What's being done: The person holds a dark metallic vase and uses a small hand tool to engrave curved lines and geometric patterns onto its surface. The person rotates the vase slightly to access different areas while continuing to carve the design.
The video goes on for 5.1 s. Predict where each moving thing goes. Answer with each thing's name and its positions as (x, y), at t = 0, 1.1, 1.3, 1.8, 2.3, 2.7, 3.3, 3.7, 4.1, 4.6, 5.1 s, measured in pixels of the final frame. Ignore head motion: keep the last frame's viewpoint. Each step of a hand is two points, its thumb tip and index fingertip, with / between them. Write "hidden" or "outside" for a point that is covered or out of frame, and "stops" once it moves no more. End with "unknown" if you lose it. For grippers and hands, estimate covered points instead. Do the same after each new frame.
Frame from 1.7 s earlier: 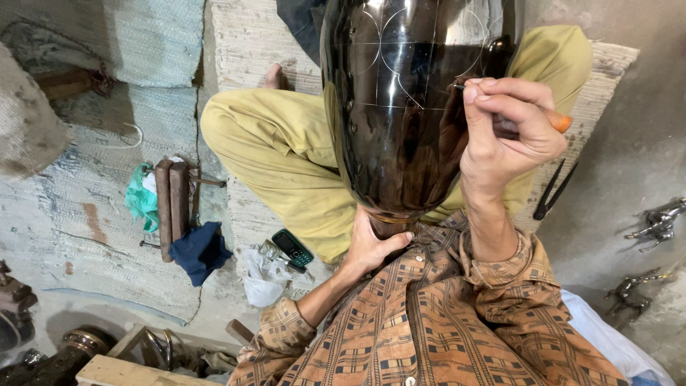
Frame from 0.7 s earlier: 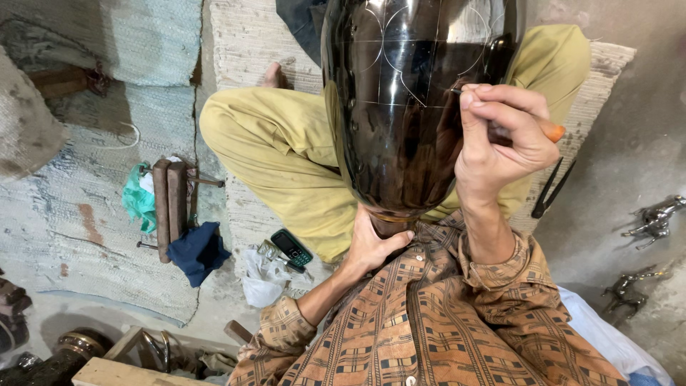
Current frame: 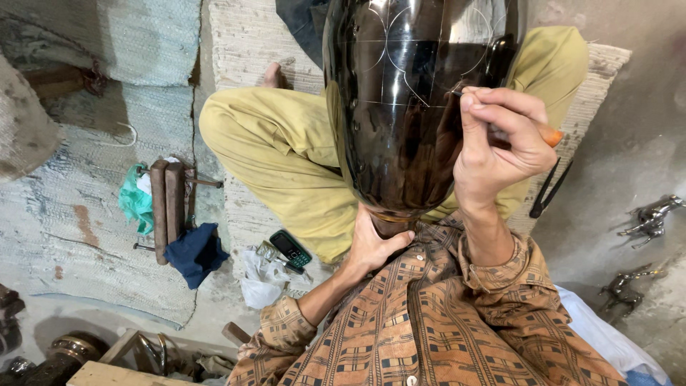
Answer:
orange-handled engraving tool: (507, 115) (484, 127) (503, 122) (514, 90) (466, 61) (465, 64) (463, 62) (461, 63) (467, 68) (476, 79) (494, 87)
left hand: (409, 235)/(379, 192) (409, 235)/(379, 193) (409, 241)/(378, 195) (390, 243)/(407, 217) (395, 243)/(410, 216) (394, 244)/(408, 218) (396, 243)/(405, 216) (393, 244)/(405, 217) stops
right hand: (464, 95)/(473, 106) (435, 108)/(442, 122) (460, 107)/(471, 118) (467, 79)/(474, 86) (412, 67)/(413, 74) (410, 67)/(411, 77) (412, 72)/(415, 83) (413, 76)/(415, 89) (425, 83)/(420, 96) (430, 92)/(431, 102) (454, 91)/(461, 100)

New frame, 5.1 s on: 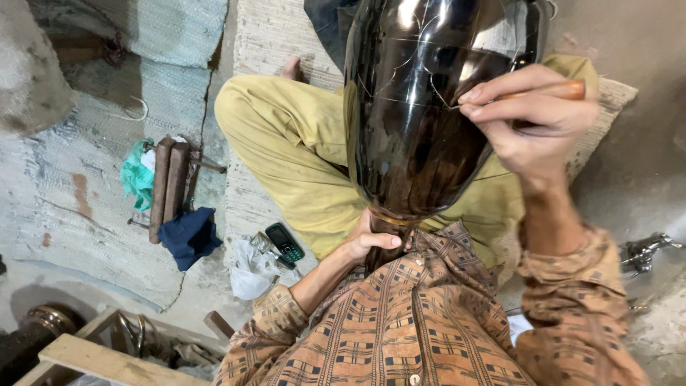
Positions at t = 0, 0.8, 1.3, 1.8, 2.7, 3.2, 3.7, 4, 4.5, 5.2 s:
orange-handled engraving tool: (519, 96) (533, 108) (534, 110) (536, 113) (531, 118) (524, 123) (515, 128) (506, 131) (521, 127) (603, 159)
left hand: (395, 243)/(410, 218) (396, 244)/(409, 217) (396, 243)/(409, 216) (398, 243)/(410, 219) (399, 243)/(412, 223) (400, 243)/(410, 225) (400, 242)/(411, 225) (401, 241)/(411, 226) (403, 240)/(410, 219) (425, 239)/(405, 198)
right hand: (480, 97)/(486, 105) (493, 86)/(501, 96) (495, 88)/(503, 99) (494, 91)/(502, 103) (491, 95)/(500, 107) (486, 101)/(494, 112) (472, 107)/(480, 116) (462, 110)/(470, 121) (485, 113)/(492, 123) (573, 136)/(585, 145)

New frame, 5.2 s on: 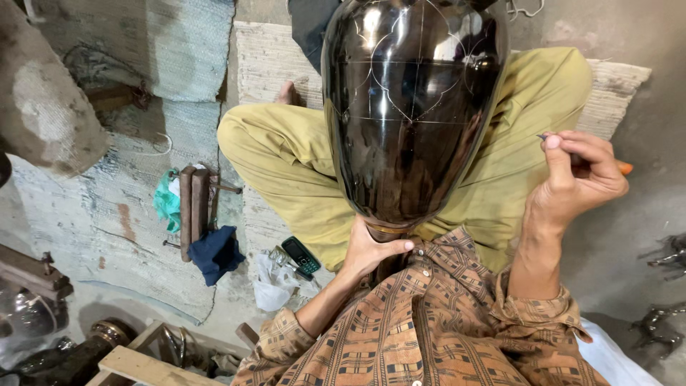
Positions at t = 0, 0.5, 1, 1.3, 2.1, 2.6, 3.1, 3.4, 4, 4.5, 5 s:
orange-handled engraving tool: (585, 152) (563, 121) (479, 73) (474, 77) (471, 81) (473, 80) (480, 85) (487, 90) (500, 99) (516, 115) (515, 113)
left hand: (411, 246)/(394, 205) (396, 247)/(405, 213) (392, 246)/(406, 218) (391, 246)/(405, 218) (391, 246)/(404, 220) (389, 245)/(403, 218) (389, 246)/(403, 217) (389, 245)/(403, 217) (391, 246)/(404, 217) stops
right hand: (552, 130)/(564, 139) (528, 116)/(542, 116) (430, 77)/(440, 79) (424, 78)/(431, 83) (419, 86)/(426, 90) (425, 88)/(429, 96) (434, 91)/(439, 101) (441, 96)/(446, 107) (462, 102)/(468, 111) (483, 101)/(496, 108) (480, 98)/(492, 106)

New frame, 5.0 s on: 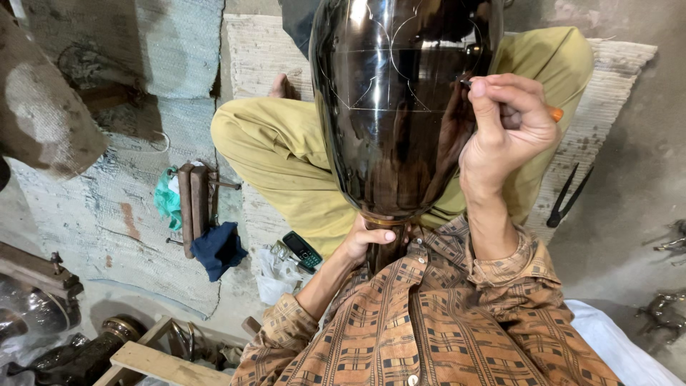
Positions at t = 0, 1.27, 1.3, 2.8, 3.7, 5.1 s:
dark metallic vase: (400, 105) (397, 103) (397, 103) (398, 108) (411, 102) (415, 97)
orange-handled engraving tool: (513, 99) (510, 104) (510, 103) (488, 128) (584, 127) (491, 30)
left hand: (393, 237)/(406, 214) (392, 236)/(406, 211) (392, 236)/(406, 211) (395, 238)/(406, 216) (406, 247)/(410, 212) (402, 240)/(413, 206)
right hand: (477, 83)/(489, 92) (473, 75)/(489, 85) (473, 74)/(489, 84) (443, 109)/(455, 117) (542, 111)/(559, 118) (438, 44)/(446, 47)

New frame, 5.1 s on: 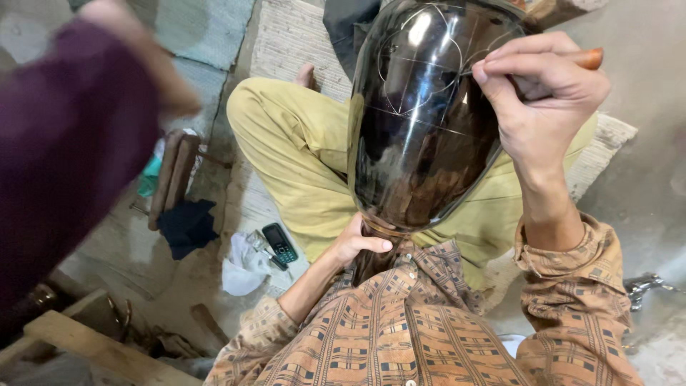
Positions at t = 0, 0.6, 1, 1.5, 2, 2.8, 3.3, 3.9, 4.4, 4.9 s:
orange-handled engraving tool: (534, 65) (534, 66) (532, 62) (530, 64) (531, 69) (533, 65) (540, 77) (531, 105) stops
right hand: (483, 66)/(492, 69) (478, 68)/(484, 75) (478, 68)/(480, 80) (481, 71)/(482, 84) (482, 76)/(483, 89) (487, 90)/(490, 94) (489, 80)/(496, 88) (479, 95)/(492, 102) (474, 101)/(486, 108) (476, 108)/(487, 115)

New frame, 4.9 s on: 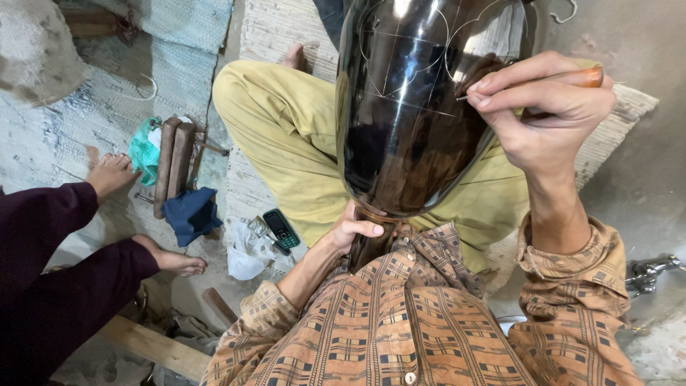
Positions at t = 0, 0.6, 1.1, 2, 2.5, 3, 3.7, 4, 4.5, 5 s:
orange-handled engraving tool: (532, 87) (536, 100) (543, 110) (549, 116) (546, 120) (543, 127) (531, 136) (526, 138) (518, 136) (610, 27)
left hand: (377, 232)/(397, 197) (378, 230)/(397, 197) (379, 231)/(398, 199) (379, 229)/(400, 208) (380, 229)/(399, 209) (380, 229)/(399, 208) (381, 229)/(398, 210) (381, 229)/(398, 210) (380, 229)/(399, 208) (374, 231)/(401, 216)
right hand: (472, 90)/(483, 98) (483, 103)/(492, 112) (507, 103)/(516, 114) (517, 98)/(528, 110) (514, 101)/(525, 114) (511, 108)/(522, 121) (496, 115)/(506, 129) (488, 118)/(497, 132) (480, 121)/(490, 133) (553, 32)/(578, 26)

